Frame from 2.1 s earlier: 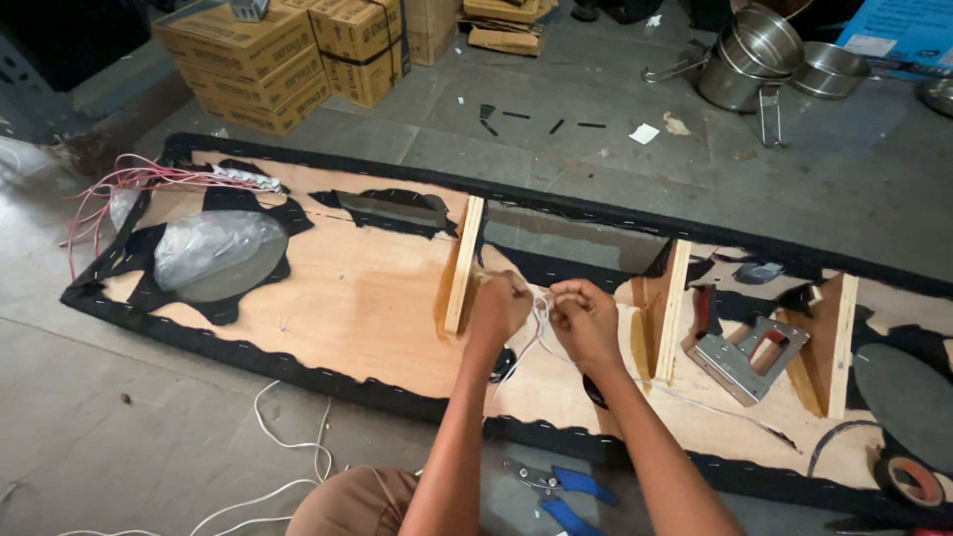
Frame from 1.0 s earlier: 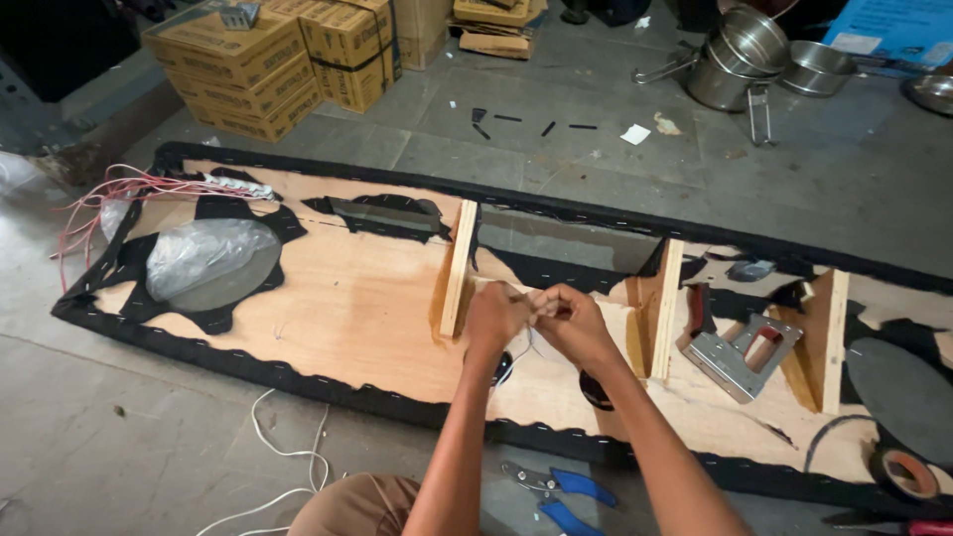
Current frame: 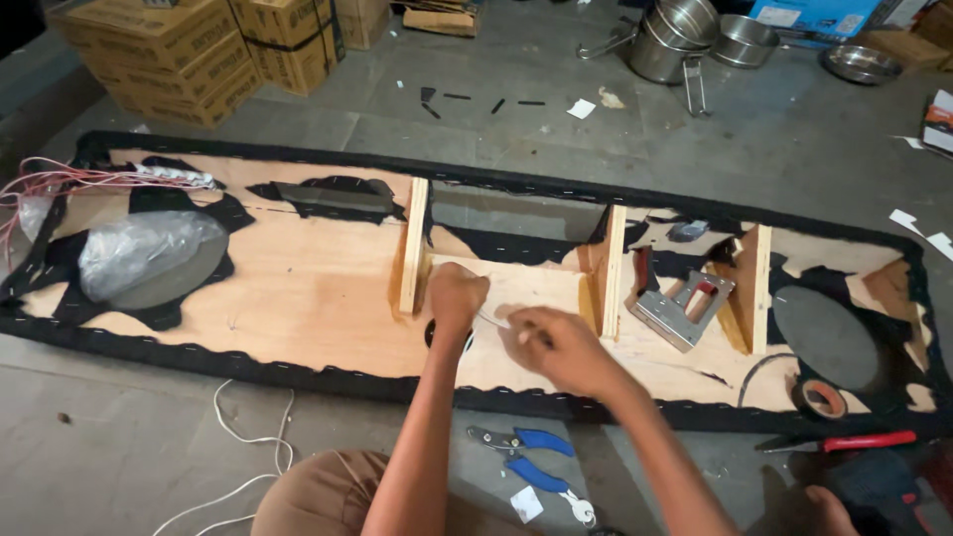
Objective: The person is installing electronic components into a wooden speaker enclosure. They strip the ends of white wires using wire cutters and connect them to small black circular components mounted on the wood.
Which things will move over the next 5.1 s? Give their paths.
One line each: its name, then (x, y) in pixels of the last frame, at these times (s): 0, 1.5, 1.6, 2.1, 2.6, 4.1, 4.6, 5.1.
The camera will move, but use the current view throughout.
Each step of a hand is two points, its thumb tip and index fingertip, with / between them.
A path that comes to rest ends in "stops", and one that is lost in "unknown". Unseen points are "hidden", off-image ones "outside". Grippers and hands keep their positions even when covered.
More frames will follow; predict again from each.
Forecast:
black tape roll with orange core: (819, 399) (713, 380) (676, 370) (603, 391) (617, 385) hidden (628, 378) (620, 374)
joined white wires: (490, 320) (544, 356) (481, 308) stops
small piece of black tape: hidden hidden hidden hidden (593, 371) hidden (601, 361) (611, 353)
left hand: (486, 277)/(473, 283) (542, 280)/(544, 275) (594, 341)/(591, 328) (574, 366)/(574, 362) (574, 365)/(574, 353) (621, 385)/(615, 370) (603, 372)/(588, 341) (595, 370)/(591, 364)
right hand: (518, 335)/(510, 317) (710, 386)/(726, 359) (673, 375)/(693, 340) (599, 391)/(613, 356) (613, 384)/(622, 343) (633, 374)/(619, 351) (617, 376)/(618, 369) (605, 375)/(610, 374)

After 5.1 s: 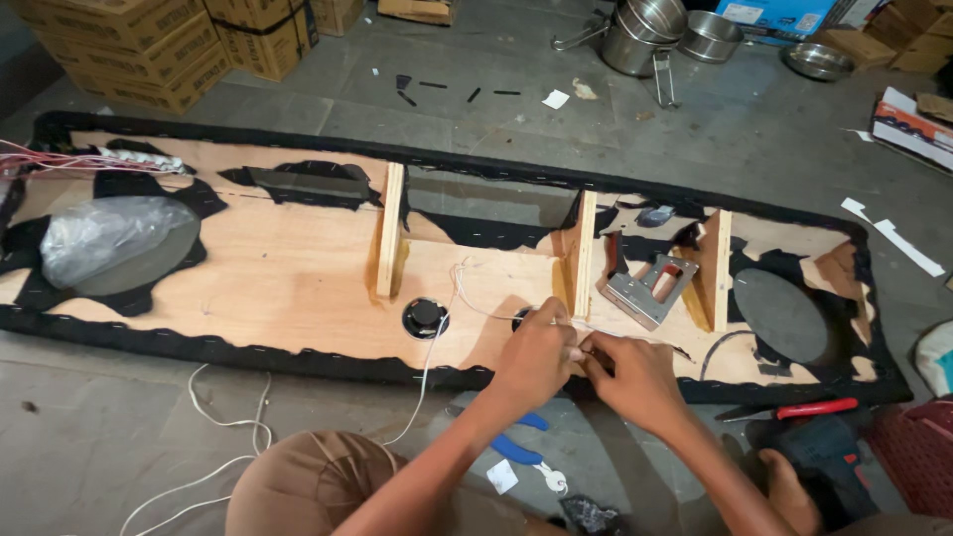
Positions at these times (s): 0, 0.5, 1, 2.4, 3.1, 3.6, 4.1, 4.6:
black tape roll with orange core: (597, 357) (616, 343) (619, 362) (670, 362) stops
joined white wires: (459, 286) (459, 286) (493, 323) (475, 304) (457, 291) (455, 277) (456, 277) (465, 275)
small piece of black tape: (588, 337) (598, 327) hidden (528, 243) (481, 246) (470, 251) (468, 250) (471, 260)
left hand: (573, 355)/(569, 348) (583, 320)/(591, 321) (506, 239)/(507, 232) (470, 255)/(442, 256) (460, 267)/(462, 270) (458, 253)/(459, 262) (459, 259)/(457, 269) (466, 258)/(464, 263)
right hand: (583, 360)/(588, 359) (614, 340)/(613, 345) (622, 361)/(613, 313) (538, 236)/(533, 242) (479, 252)/(474, 240) (466, 259)/(460, 247) (466, 263)/(463, 249) (472, 259)/(473, 251)

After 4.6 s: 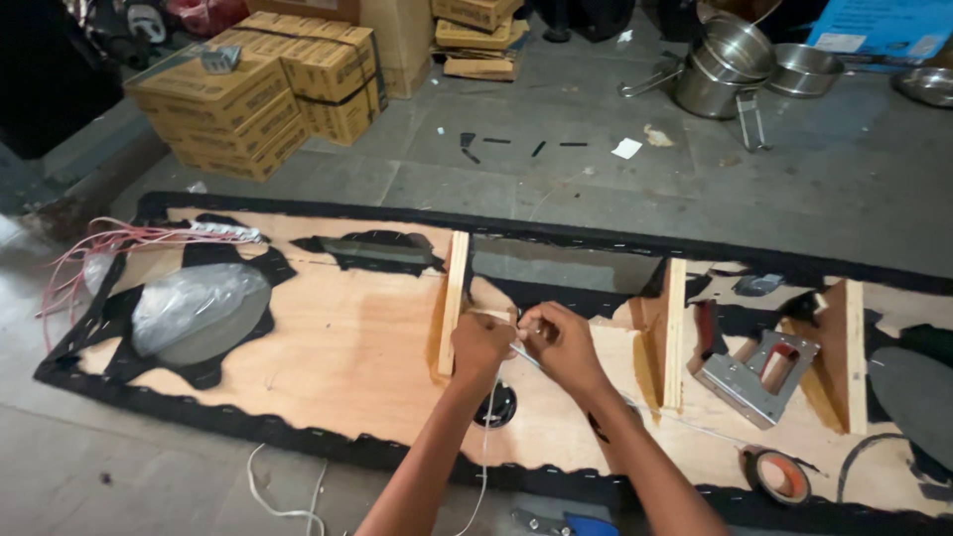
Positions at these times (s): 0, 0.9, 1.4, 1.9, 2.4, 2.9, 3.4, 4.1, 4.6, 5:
right hand: (523, 331)/(524, 323) (522, 347)/(522, 329) (524, 335)/(533, 333) (527, 318)/(528, 321) (536, 311)/(527, 308) (522, 336)/(516, 329) (531, 336)/(526, 328) (531, 330)/(531, 328) (522, 323)/(521, 322) (522, 327)/(520, 319)

